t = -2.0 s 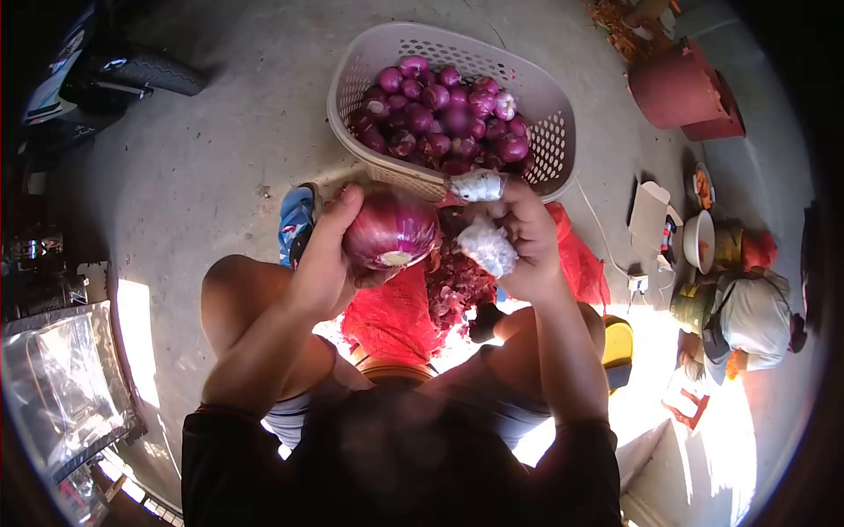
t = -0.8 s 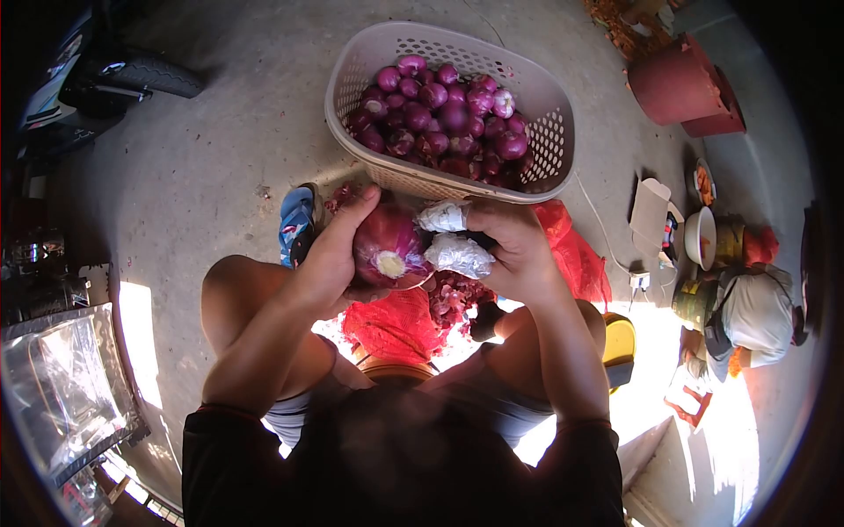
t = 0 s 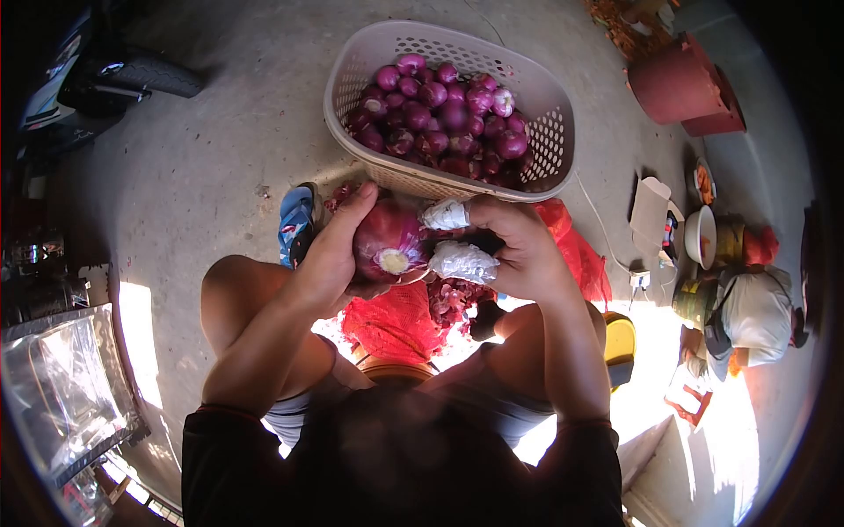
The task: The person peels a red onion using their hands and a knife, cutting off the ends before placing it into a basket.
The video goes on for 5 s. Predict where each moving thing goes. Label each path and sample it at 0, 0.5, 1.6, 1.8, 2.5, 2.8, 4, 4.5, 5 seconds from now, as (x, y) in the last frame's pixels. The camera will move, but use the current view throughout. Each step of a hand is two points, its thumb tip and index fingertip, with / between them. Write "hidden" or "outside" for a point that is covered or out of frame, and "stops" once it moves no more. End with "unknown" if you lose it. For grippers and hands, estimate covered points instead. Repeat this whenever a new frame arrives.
large red onion: (392, 241) (390, 242) (387, 236) (388, 237) (401, 211) (398, 210) (402, 214) stops
small knife with blue handle: (446, 235) (432, 226) (437, 232) (427, 213) (436, 177) (438, 189) (444, 201) (445, 205) (462, 187)
left hand: (365, 182)/(415, 212) (355, 186)/(411, 217) (360, 181)/(408, 210) (343, 177)/(408, 200) (406, 239)/(398, 166) (409, 244)/(394, 161) (386, 236)/(393, 165) (388, 237)/(399, 172) (385, 236)/(394, 167)
right hand: (443, 262)/(442, 220) (436, 250)/(434, 216) (433, 256)/(429, 219) (437, 245)/(434, 211) (446, 249)/(461, 182) (441, 245)/(450, 200) (451, 239)/(449, 196) (443, 239)/(448, 201) (465, 226)/(474, 181)

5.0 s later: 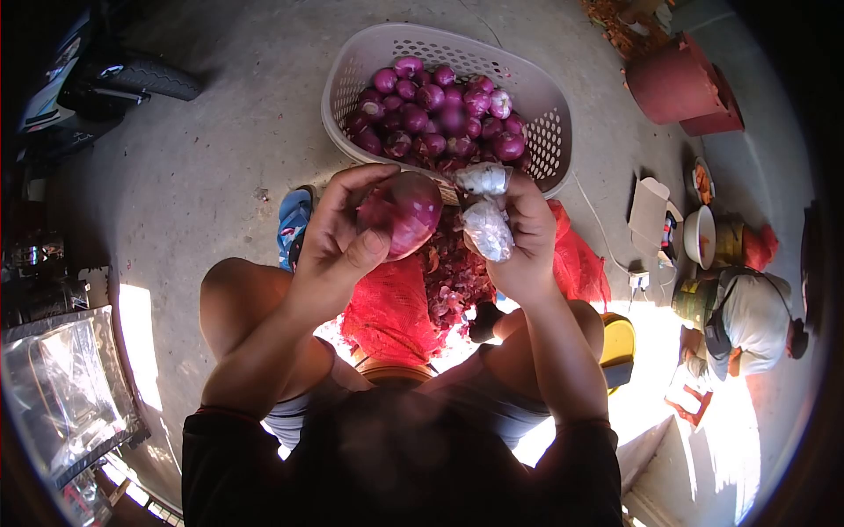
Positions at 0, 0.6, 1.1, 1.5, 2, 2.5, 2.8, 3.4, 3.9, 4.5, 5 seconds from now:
large red onion: (400, 213) (400, 219) (399, 212) (401, 210) (398, 219) (402, 219) (398, 211) (402, 220) (406, 224) (410, 226) (413, 228)
small knife with blue handle: (456, 188) (439, 201) (455, 188) (437, 180) (435, 200) (468, 184) (455, 177) (438, 188) (446, 195) (443, 200) (451, 191)
left hand: (379, 238)/(389, 169) (386, 238)/(391, 175) (377, 229)/(389, 170) (412, 254)/(389, 167) (412, 259)/(391, 173) (409, 264)/(388, 172) (404, 254)/(383, 165) stops
right hand: (460, 227)/(468, 182) (442, 237)/(444, 194) (453, 226)/(469, 176) (445, 242)/(455, 189) (438, 234)/(444, 196) (469, 212)/(472, 176) (454, 237)/(471, 177) (442, 243)/(454, 193) (445, 231)/(459, 192) (448, 243)/(455, 198) (454, 229)/(465, 187)

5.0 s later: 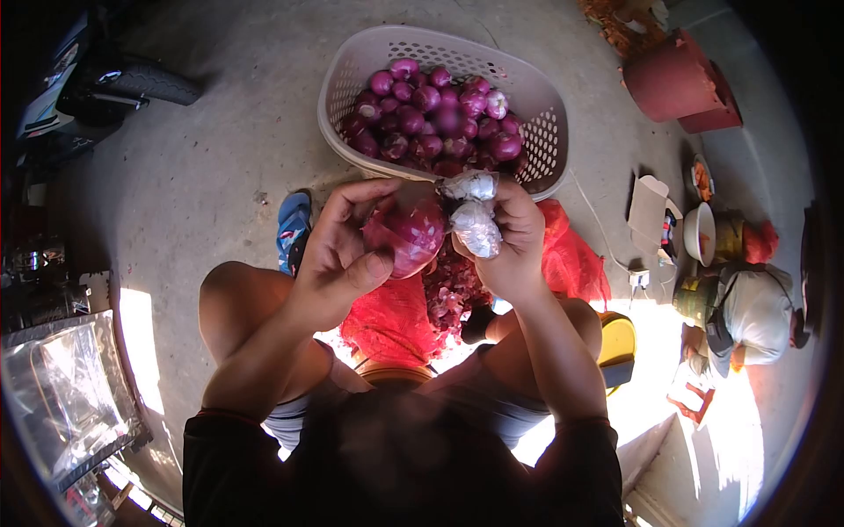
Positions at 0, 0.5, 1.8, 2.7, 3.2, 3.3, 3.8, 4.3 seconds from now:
left hand: (384, 261)/(387, 183) (355, 234)/(388, 177) stops
right hand: (447, 230)/(456, 187) (450, 246)/(462, 195) (438, 240)/(448, 196) (446, 245)/(450, 195) (440, 236)/(441, 196) (442, 227)/(445, 192) (445, 246)/(448, 187) (444, 245)/(440, 202)

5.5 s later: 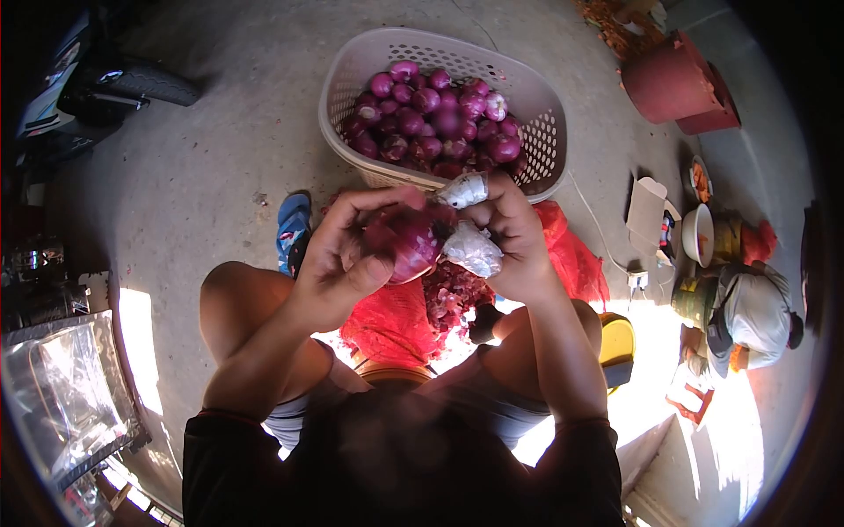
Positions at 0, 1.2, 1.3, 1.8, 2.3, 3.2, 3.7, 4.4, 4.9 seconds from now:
large red onion: (401, 241) (395, 225) (390, 221) (393, 230) (369, 205) (373, 214) (385, 211) (389, 225) (384, 237)
small knife with blue handle: (438, 200) (480, 184) (466, 188) (432, 219) (453, 257) (458, 204) (442, 209) (440, 212) (439, 232)
left hand: (388, 271)/(400, 188) (369, 242)/(391, 177) (368, 245)/(386, 182) (403, 263)/(391, 183) (347, 221)/(360, 160) (350, 232)/(378, 169) (364, 229)/(381, 163) (359, 213)/(383, 190) (364, 211)/(390, 183)
right hand: (446, 252)/(450, 201) (475, 223)/(482, 176) (465, 233)/(476, 175) (437, 246)/(434, 204) (455, 280)/(437, 246) (471, 243)/(465, 196) (462, 236)/(458, 184) (458, 245)/(460, 193) (456, 269)/(438, 210)

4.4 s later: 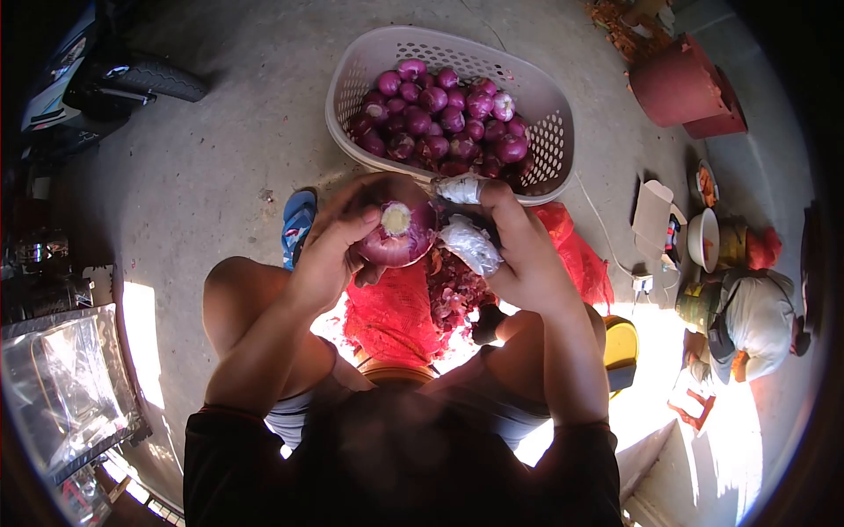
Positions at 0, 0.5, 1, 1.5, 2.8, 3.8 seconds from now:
large red onion: (394, 223) (389, 235) (389, 239) (388, 242) (382, 231) (392, 218)
small knife with blue handle: (446, 211) (444, 230) (445, 232) (445, 239) (438, 221) (453, 239)
right hand: (464, 244)/(466, 192) (461, 268)/(444, 208) (448, 264)/(436, 212) (454, 272)/(436, 214) (444, 263)/(448, 203) (451, 257)/(452, 224)

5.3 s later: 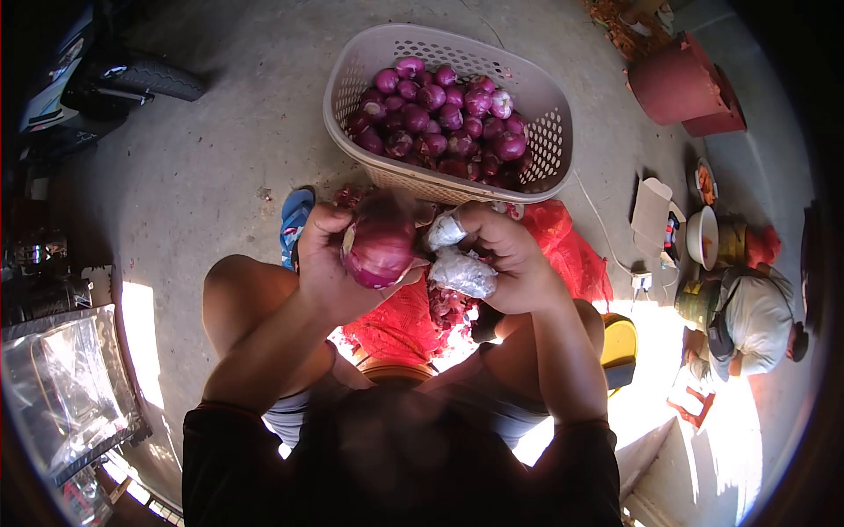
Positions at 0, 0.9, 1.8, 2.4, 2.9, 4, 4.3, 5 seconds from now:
large red onion: (380, 242) (368, 197) (382, 201) stops
small knife with blue handle: (446, 252) (444, 230) (445, 223) (444, 216) (453, 199) (444, 216) (443, 213) (453, 197)
left hand: (333, 211)/(402, 192) (341, 195)/(356, 149) (366, 210)/(364, 155) (373, 210)/(362, 163) (366, 208)/(357, 159) unknown
right hand: (436, 278)/(435, 238) (437, 256)/(443, 206) (444, 249)/(443, 202) (433, 239)/(435, 199) (430, 239)/(454, 179) (425, 243)/(443, 198) (426, 241)/(443, 198) (437, 230)/(458, 179)

